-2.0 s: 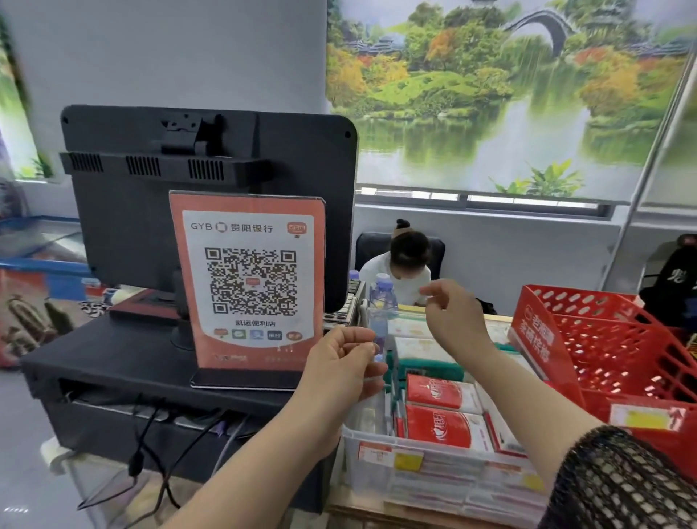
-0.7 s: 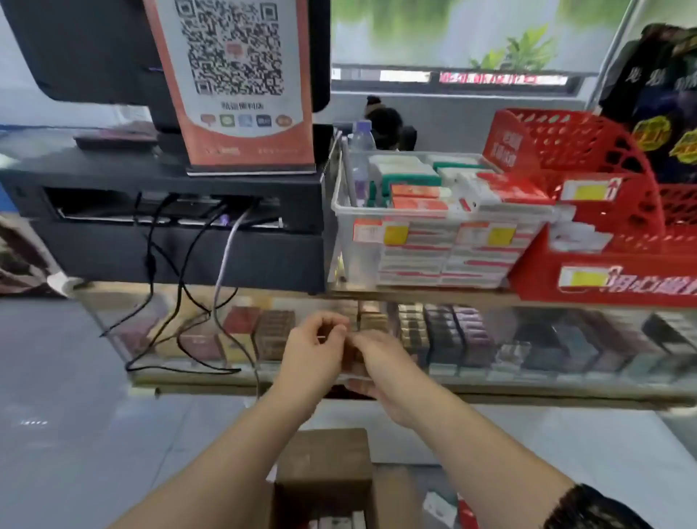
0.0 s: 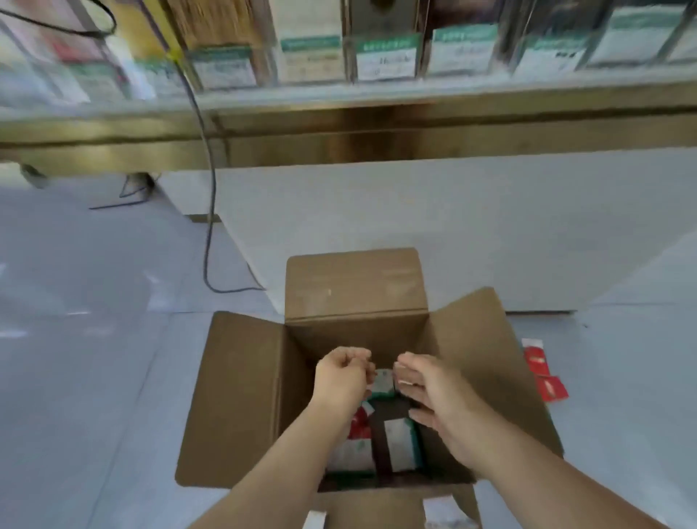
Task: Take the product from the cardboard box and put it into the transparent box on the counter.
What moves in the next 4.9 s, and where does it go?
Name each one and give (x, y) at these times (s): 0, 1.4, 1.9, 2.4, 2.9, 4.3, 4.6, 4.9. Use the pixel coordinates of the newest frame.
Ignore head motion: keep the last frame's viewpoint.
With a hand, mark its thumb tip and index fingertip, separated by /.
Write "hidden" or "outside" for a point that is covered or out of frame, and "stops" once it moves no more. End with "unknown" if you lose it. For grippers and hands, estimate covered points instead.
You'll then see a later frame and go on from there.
white and teal tissue pack: (380, 383) (374, 381) (364, 378) (357, 369) (390, 97) hidden hidden hidden
left hand: (357, 356)/(371, 353) (375, 387)/(373, 383) (364, 375)/(344, 368) (355, 369)/(335, 354) (357, 154)/(328, 91) unknown
right hand: (399, 353)/(391, 354) (390, 377)/(399, 367) (386, 375)/(398, 365) (389, 358)/(401, 335) (445, 86)/outside unknown

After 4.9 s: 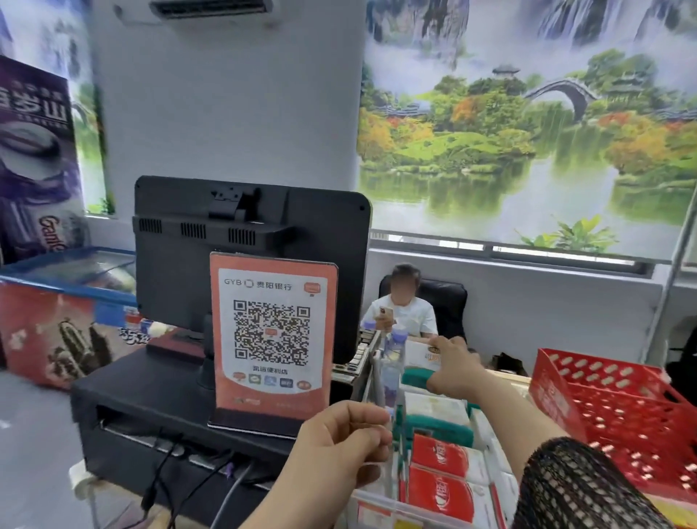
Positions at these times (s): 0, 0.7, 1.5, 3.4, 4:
left hand: (377, 432)/(392, 424) (360, 436)/(372, 430) (324, 510)/(335, 501) outside outside
right hand: (431, 383)/(427, 339) (429, 382)/(419, 346) (383, 480)/(364, 464) outside outside

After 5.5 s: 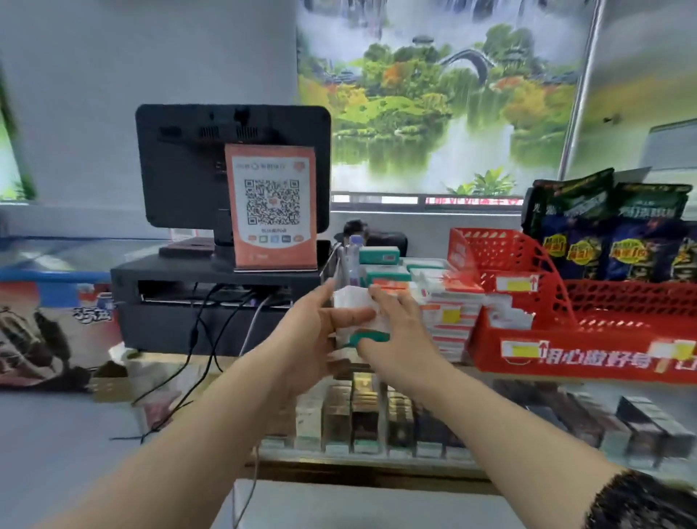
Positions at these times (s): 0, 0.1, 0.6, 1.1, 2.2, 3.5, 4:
white and teal tissue pack: (359, 315) (366, 279) (390, 201) (428, 206) (417, 254) (427, 255) (427, 255)
left hand: (338, 287)/(375, 315) (340, 246)/(385, 285) (370, 183)/(409, 203) (359, 195)/(354, 210) (352, 223)/(335, 230) (330, 222)/(316, 229) (302, 370)/(306, 392)
right hand: (355, 336)/(368, 278) (362, 312)/(374, 245) (372, 215)/(393, 187) (420, 210)/(433, 198) (404, 251)/(420, 245) (352, 222)/(344, 217) (331, 372)/(321, 367)

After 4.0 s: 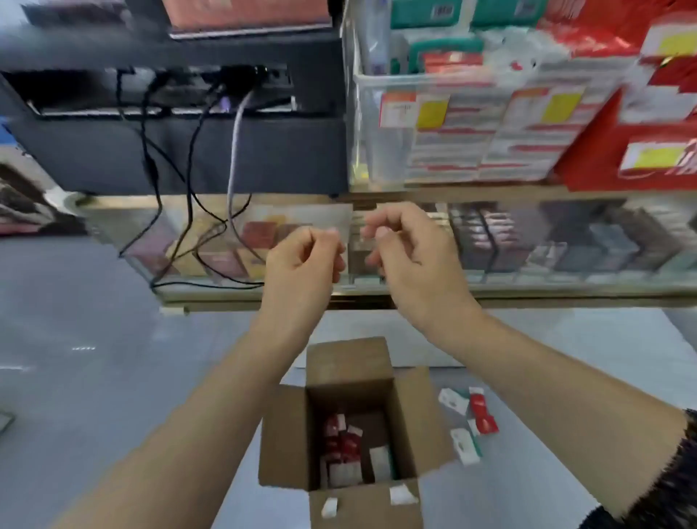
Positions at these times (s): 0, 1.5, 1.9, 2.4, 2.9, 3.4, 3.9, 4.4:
white and teal tissue pack: (345, 473) (354, 485) (356, 486) (354, 424) (349, 379) (439, 195) outside outside
left hand: (332, 226)/(342, 255) (350, 488)/(352, 474) (347, 483)/(345, 473) (362, 428)/(354, 420) (362, 380)/(357, 359) (418, 242)/(427, 187) outside outside
right hand: (379, 226)/(365, 221) (368, 432)/(371, 424) (366, 431)/(368, 428) (365, 410)/(368, 400) (349, 371)/(365, 343) (367, 227)/(420, 167) outside outside

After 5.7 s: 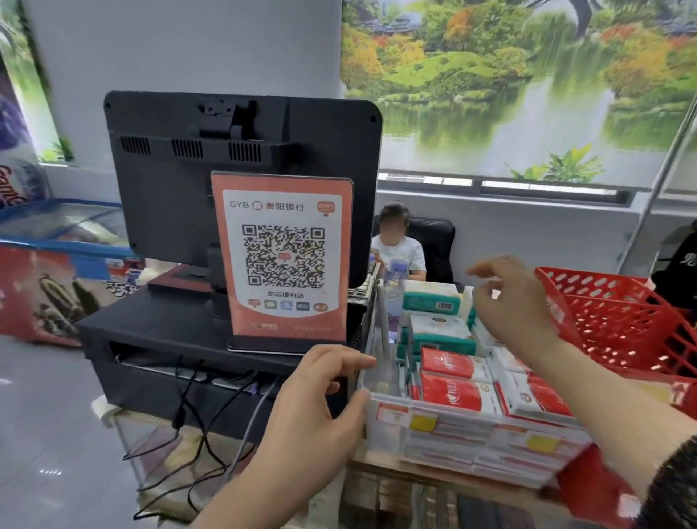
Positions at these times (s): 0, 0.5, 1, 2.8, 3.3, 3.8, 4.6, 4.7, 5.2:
white and teal tissue pack: outside outside outside hidden hidden outside outside outside (411, 501)
left hand: (365, 390)/(381, 366) (342, 374)/(356, 360) outside unknown
right hand: (484, 286)/(468, 272) (373, 356)/(365, 334) (351, 523)/(341, 509) outside outside outside outside outside outside/(407, 466)

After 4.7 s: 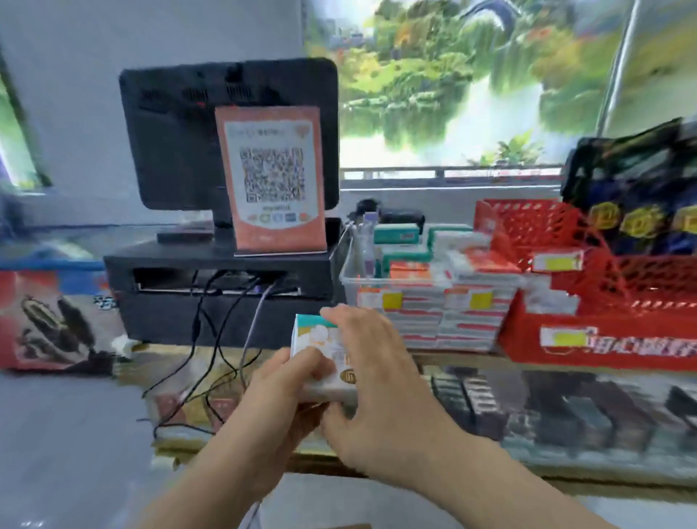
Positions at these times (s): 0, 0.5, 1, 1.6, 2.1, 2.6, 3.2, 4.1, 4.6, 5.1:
white and teal tissue pack: (325, 357) (371, 233) (395, 184) (400, 221) (395, 212) (395, 212) hidden hidden hidden hidden
left hand: (333, 381)/(342, 364) (387, 280)/(388, 285) (351, 198)/(355, 203) (340, 229)/(346, 221) (339, 223)/(344, 215) (340, 256)/(345, 247) (341, 446)/(347, 439) outside outside outside
right hand: (333, 401)/(318, 306) (380, 284)/(372, 240) (397, 225)/(401, 193) (395, 240)/(397, 222) (393, 211)/(388, 196) (367, 260)/(359, 245) (382, 450)/(377, 446) outside outside outside

